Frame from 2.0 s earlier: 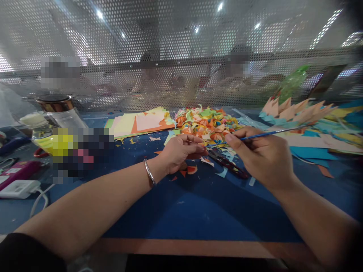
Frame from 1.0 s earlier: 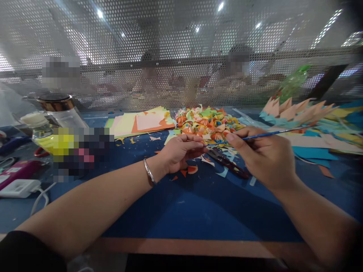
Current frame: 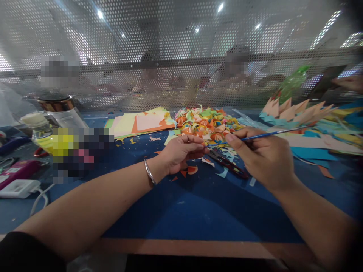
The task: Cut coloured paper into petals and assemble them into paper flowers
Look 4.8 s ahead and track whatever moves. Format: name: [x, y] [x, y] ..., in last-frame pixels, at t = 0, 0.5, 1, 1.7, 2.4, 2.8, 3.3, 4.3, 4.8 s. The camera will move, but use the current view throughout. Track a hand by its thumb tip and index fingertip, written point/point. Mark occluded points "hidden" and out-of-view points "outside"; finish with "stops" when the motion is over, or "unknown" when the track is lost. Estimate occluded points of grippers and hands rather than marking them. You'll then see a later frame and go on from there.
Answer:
thin blue stick tool: [260, 136] [260, 135] [260, 136] [260, 136] [226, 143] [217, 151] [205, 162] stops
left hand: [203, 147]/[200, 143] [206, 149]/[201, 143] [203, 146]/[199, 142] [202, 148]/[200, 144] [203, 148]/[197, 140] [206, 151]/[200, 142] [215, 156]/[202, 144] [209, 153]/[203, 145] [209, 156]/[203, 145]
right hand: [228, 136]/[227, 144] [227, 137]/[227, 145] [228, 136]/[228, 144] [228, 136]/[227, 145] [207, 153]/[228, 166] [207, 149]/[214, 155] [206, 152]/[207, 156] [205, 154]/[206, 155] [206, 156]/[203, 155]

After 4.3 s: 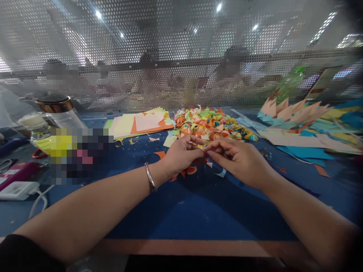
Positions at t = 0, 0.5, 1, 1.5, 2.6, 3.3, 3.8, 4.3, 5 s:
small paper flower bud: [205, 150] [204, 152] [205, 151] [204, 151] [199, 150] [203, 151] [201, 154] [199, 158] [202, 152]
orange paper petal: [192, 170] [192, 170] [192, 170] [192, 170] [192, 170] [192, 170] [192, 170] [195, 162] [200, 150]
left hand: [208, 154]/[202, 146] [208, 157]/[202, 145] [205, 155]/[201, 149] [205, 152]/[199, 145] [199, 152]/[195, 143] [206, 155]/[200, 140] [199, 155]/[198, 143] [195, 169]/[188, 170] [201, 149]/[191, 151]
right hand: [204, 154]/[205, 155] [205, 156]/[202, 155] [205, 153]/[204, 154] [206, 152]/[205, 156] [202, 153]/[200, 155] [204, 153]/[205, 158] [203, 157]/[204, 160] [201, 162]/[201, 165] [201, 154]/[202, 160]

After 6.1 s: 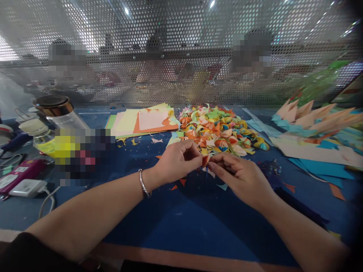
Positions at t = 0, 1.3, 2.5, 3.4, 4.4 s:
small paper flower bud: [207, 162] [210, 165] [207, 165] [202, 158] [201, 156]
orange paper petal: [205, 160] [208, 164] [205, 164] [201, 157] [196, 157]
left hand: [205, 161]/[196, 162] [209, 167]/[201, 166] [208, 170]/[203, 164] [197, 161]/[199, 160] [200, 151]/[196, 152]

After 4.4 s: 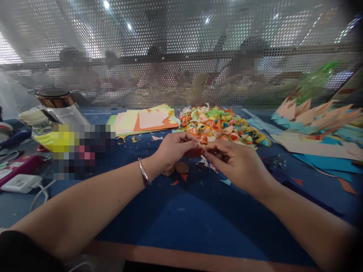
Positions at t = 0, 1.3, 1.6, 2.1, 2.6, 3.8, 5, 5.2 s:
small paper flower bud: [202, 150] [202, 155] [205, 153] [206, 154] [204, 155] [201, 161] [208, 150] [208, 150]
orange paper petal: [197, 151] [197, 153] [199, 153] [203, 155] [201, 156] [198, 164] [208, 151] [208, 150]
left hand: [201, 144]/[197, 145] [201, 149]/[198, 147] [203, 148]/[198, 143] [203, 152]/[200, 145] [200, 152]/[199, 146] [205, 158]/[201, 146] [197, 143]/[197, 142] [197, 148]/[202, 151]
right hand: [204, 153]/[207, 159] [205, 157]/[204, 161] [206, 156]/[207, 161] [207, 157]/[207, 160] [208, 159]/[206, 161] [200, 168]/[203, 166] [204, 154]/[210, 149] [206, 153]/[211, 149]

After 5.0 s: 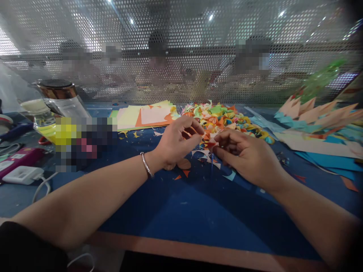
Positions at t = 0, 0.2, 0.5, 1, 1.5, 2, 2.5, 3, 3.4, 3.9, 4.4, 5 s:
left hand: [200, 138]/[201, 137] [201, 142]/[206, 146] [201, 142]/[207, 145] [201, 143]/[208, 145] [202, 144]/[208, 145] [201, 144]/[207, 145] [201, 144]/[208, 144] [203, 147]/[206, 146] [205, 149]/[207, 146] [203, 144]/[207, 145] [201, 145]/[210, 146] [201, 147]/[208, 148]

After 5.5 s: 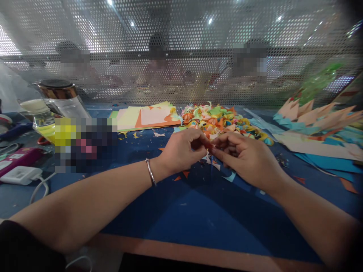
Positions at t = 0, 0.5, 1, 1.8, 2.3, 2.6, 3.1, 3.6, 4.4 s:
orange paper petal: [209, 145] [210, 145] [210, 147] [210, 146] [211, 152] stops
left hand: [202, 149]/[208, 149] [203, 149]/[210, 148] [204, 152]/[206, 150] [208, 150]/[205, 145] [204, 157]/[205, 156] stops
right hand: [207, 149]/[212, 147] [208, 149]/[212, 146] [207, 151]/[210, 150] [213, 149]/[211, 152] [213, 152]/[212, 157] stops

